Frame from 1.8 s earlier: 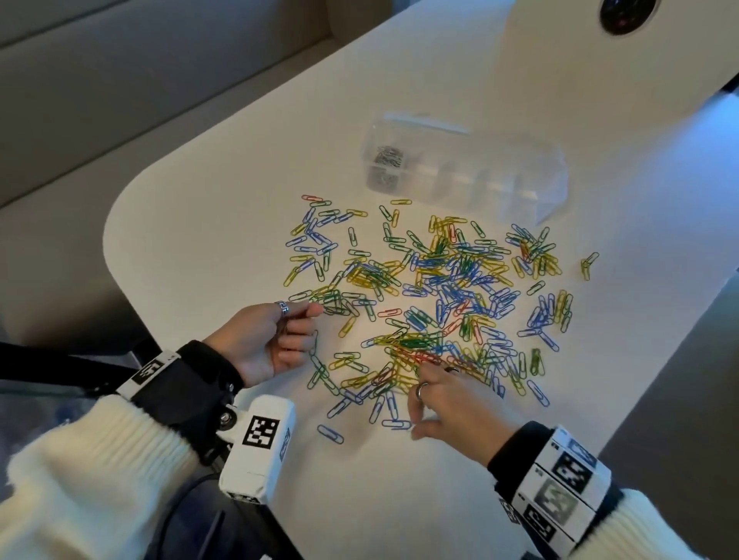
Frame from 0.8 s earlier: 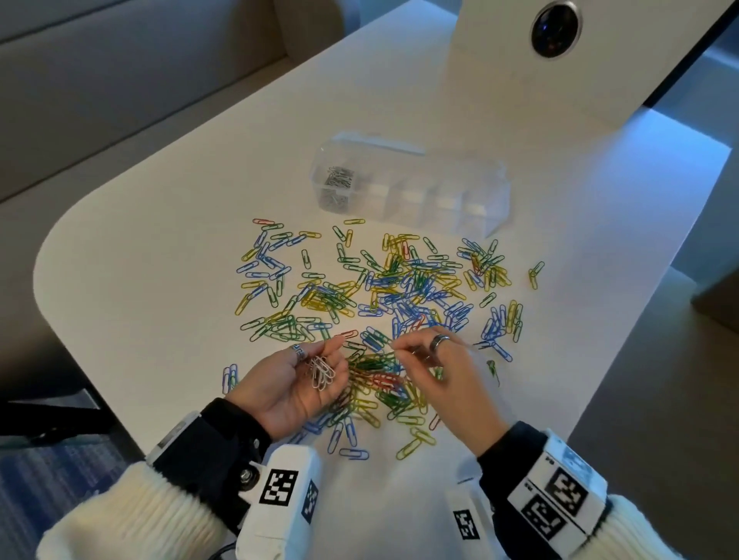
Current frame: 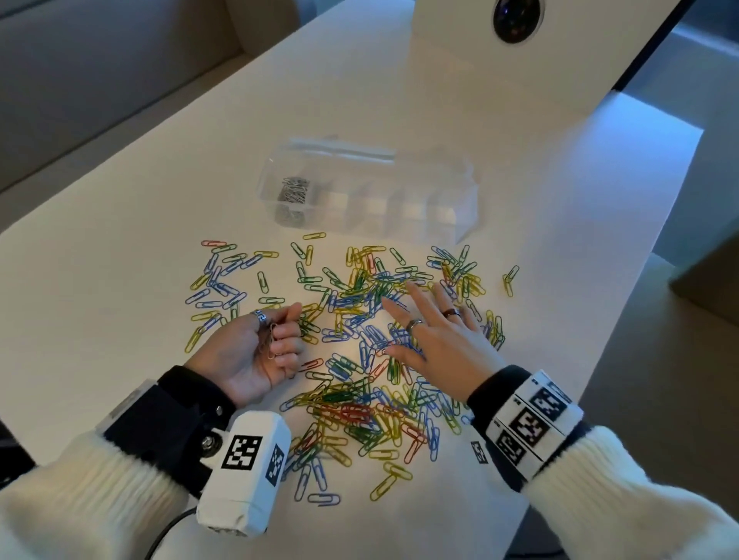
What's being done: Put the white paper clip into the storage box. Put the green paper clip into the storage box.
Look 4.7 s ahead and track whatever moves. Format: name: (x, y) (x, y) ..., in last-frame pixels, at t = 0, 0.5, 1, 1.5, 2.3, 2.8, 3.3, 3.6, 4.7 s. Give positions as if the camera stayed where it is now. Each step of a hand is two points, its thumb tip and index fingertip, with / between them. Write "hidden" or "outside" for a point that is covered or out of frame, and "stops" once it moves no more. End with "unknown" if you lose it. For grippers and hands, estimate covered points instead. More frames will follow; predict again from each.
bunch of white paper clips: (271, 342) (264, 329) (266, 333) (259, 333) (258, 342) (275, 355) (353, 312) (295, 234) (293, 197)
left hand: (290, 306)/(300, 310) (284, 296)/(292, 298) (284, 300)/(290, 303) (276, 298)/(281, 299) (289, 304)/(283, 309) (288, 321)/(287, 326) (354, 285)/(391, 280) (299, 210)/(313, 198) (260, 170)/(274, 157)
right hand: (387, 345)/(384, 295) (405, 313)/(411, 285) (418, 308)/(423, 309) (408, 304)/(408, 300) (394, 293)/(397, 305) (422, 301)/(423, 301) (367, 312)/(367, 314) (396, 240)/(396, 206) (398, 228)/(389, 204)

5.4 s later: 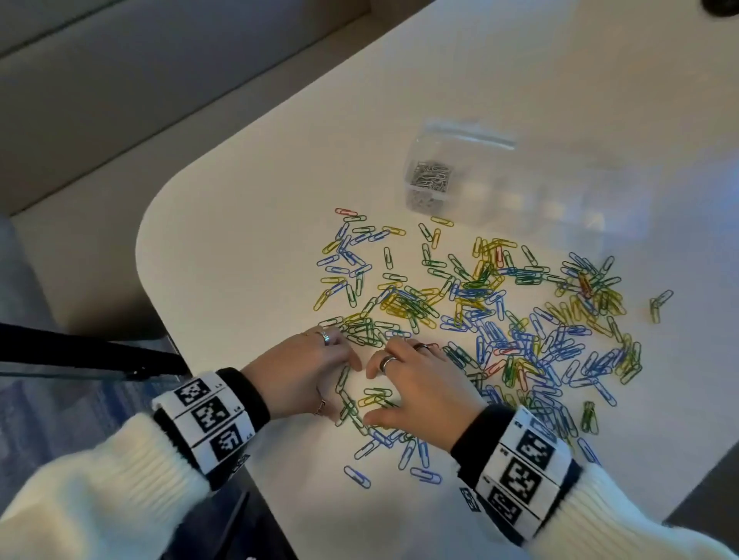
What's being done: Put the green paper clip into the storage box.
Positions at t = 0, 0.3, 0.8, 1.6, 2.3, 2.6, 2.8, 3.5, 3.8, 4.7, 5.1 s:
bunch of green paper clips: hidden hidden hidden (359, 405) (398, 333) (409, 322) (420, 323) (412, 329) (403, 338) (367, 331) (354, 328)
left hand: (343, 417)/(362, 366) (357, 383)/(358, 372) (352, 357)/(367, 360) (381, 415)/(376, 401) (395, 331)/(396, 344) (417, 309)/(418, 336) (426, 308)/(416, 339) (417, 299)/(422, 314) (409, 313)/(428, 322) (365, 299)/(351, 279) (378, 336)/(366, 325)
right hand: (357, 416)/(362, 370) (375, 392)/(375, 379) (395, 372)/(402, 373) (390, 354)/(398, 354) (450, 327)/(460, 337) (459, 317)/(433, 314) (424, 327)/(424, 340) (406, 326)/(418, 329) (396, 347)/(391, 292) (411, 305)/(420, 300) (426, 303)/(429, 298)

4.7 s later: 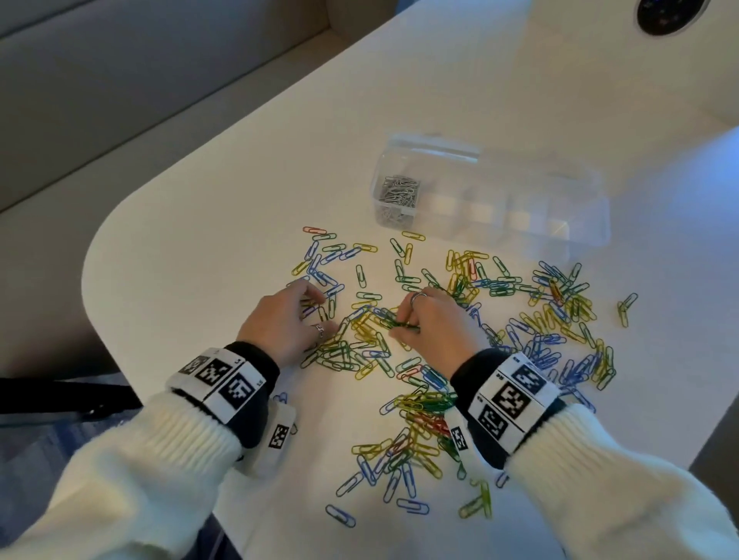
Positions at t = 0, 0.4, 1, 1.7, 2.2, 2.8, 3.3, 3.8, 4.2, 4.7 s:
bunch of green paper clips: (343, 356) (329, 353) (335, 320) (346, 334) (346, 335) (269, 271) (300, 261) hidden hidden hidden
red paper clip: (314, 231) (314, 231) (314, 231) (314, 231) (314, 231) (314, 231) (326, 243) (386, 233) (393, 243) (392, 248)
left hand: (339, 321)/(323, 301) (354, 359)/(341, 349) (356, 296)/(344, 313) (357, 284)/(361, 317) (366, 285)/(399, 280) (282, 230)/(266, 254) (310, 240)/(320, 247) (344, 246)/(339, 238) stops
right hand: (387, 325)/(396, 318) (402, 322)/(405, 316) (440, 301)/(439, 302) (448, 281)/(400, 273) (347, 311)/(328, 275) (333, 231)/(325, 226) (333, 238)/(337, 237) (383, 246)/(397, 245) (396, 245)/(399, 252) (349, 272)/(362, 258)

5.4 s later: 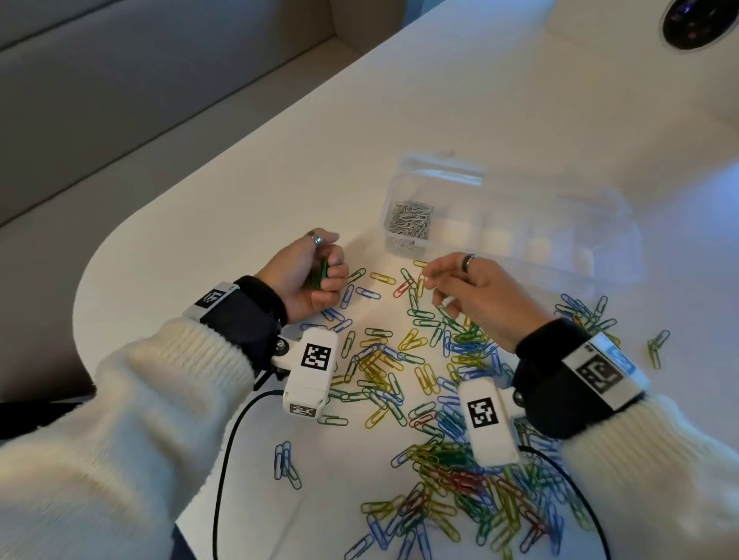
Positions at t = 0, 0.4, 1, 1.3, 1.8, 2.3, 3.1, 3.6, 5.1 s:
bunch of green paper clips: (320, 274) (330, 278) (349, 287) (359, 291) hidden hidden (413, 306) (434, 334) (458, 233)
left hand: (339, 239)/(331, 260) (343, 241)/(357, 264) (352, 250)/(350, 262) (375, 269)/(376, 280) (419, 281)/(403, 313) (427, 311)/(410, 292) (443, 301)/(425, 307) (463, 299)/(494, 312) (436, 152)/(444, 205)
right hand: (433, 280)/(422, 277) (465, 277)/(456, 300) (423, 334)/(441, 303) (428, 324)/(441, 321) (487, 287)/(489, 292) (454, 319)/(466, 314) (521, 294)/(539, 309) (457, 301)/(462, 298) (494, 276)/(500, 230)

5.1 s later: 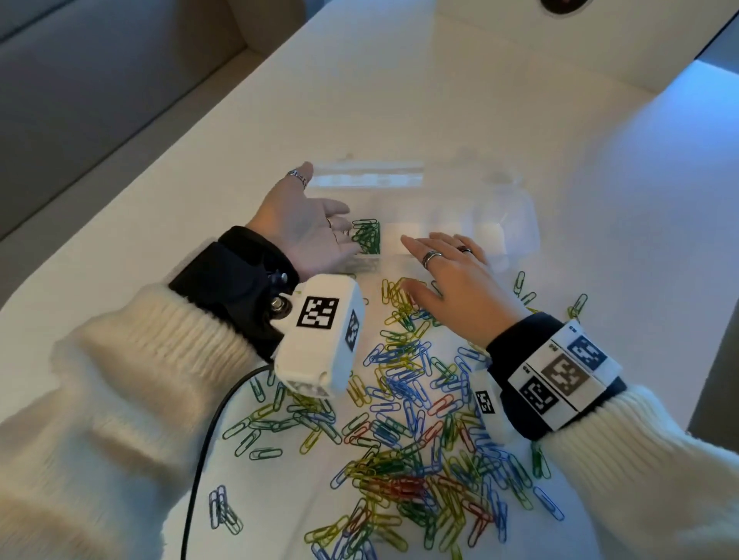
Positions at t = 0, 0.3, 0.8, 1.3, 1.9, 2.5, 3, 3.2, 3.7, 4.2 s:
small bunch of green paper clips: hidden hidden hidden hidden hidden (352, 359) hidden hidden hidden (335, 360)
yellow paper clip: hidden hidden hidden (419, 346) (432, 356) (425, 348) (406, 351) (413, 341) (427, 359) (401, 318)
left hand: (315, 162)/(347, 211) (320, 237)/(340, 229) (370, 339)/(376, 319) (359, 302)/(365, 298) (375, 313)/(382, 321) (354, 306)/(403, 323) (409, 367)/(411, 371) (404, 360)/(409, 367) (346, 343)/(349, 340) (330, 317)/(369, 319)
right hand: (400, 276)/(402, 228) (444, 255)/(429, 238) (394, 361)/(394, 349) (420, 341)/(421, 345) (438, 342)/(422, 337) (424, 338)/(417, 326) (416, 345)/(431, 338) (420, 346)/(431, 338) (425, 352)/(438, 347) (405, 324)/(396, 316)

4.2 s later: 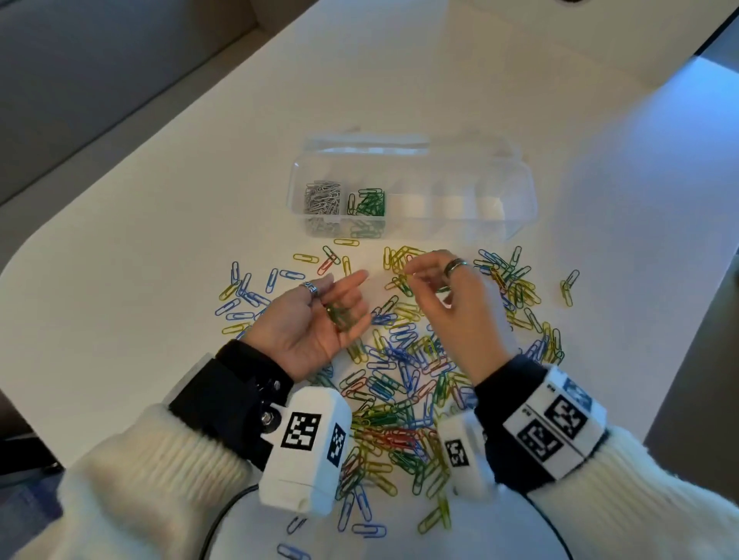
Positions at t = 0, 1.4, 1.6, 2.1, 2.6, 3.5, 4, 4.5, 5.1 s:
small bunch of green paper clips: (337, 314) (330, 327) (330, 329) (369, 337) hidden hidden hidden (347, 465) (396, 426)
yellow paper clip: (402, 275) (382, 287) stops
left hand: (333, 274)/(371, 275) (333, 298)/(353, 300) (329, 290)/(374, 291) (373, 300)/(419, 294) (374, 461)/(369, 468) (350, 474)/(340, 475) (348, 460)/(340, 475) (358, 432)/(356, 457) (385, 382)/(418, 399)
right hand: (406, 280)/(398, 272) (407, 301)/(416, 299) (410, 290)/(419, 290) (373, 338)/(372, 309) (423, 467)/(405, 443) (406, 455)/(410, 446) (419, 461)/(422, 462) (426, 455)/(429, 452) (402, 427)/(405, 432)

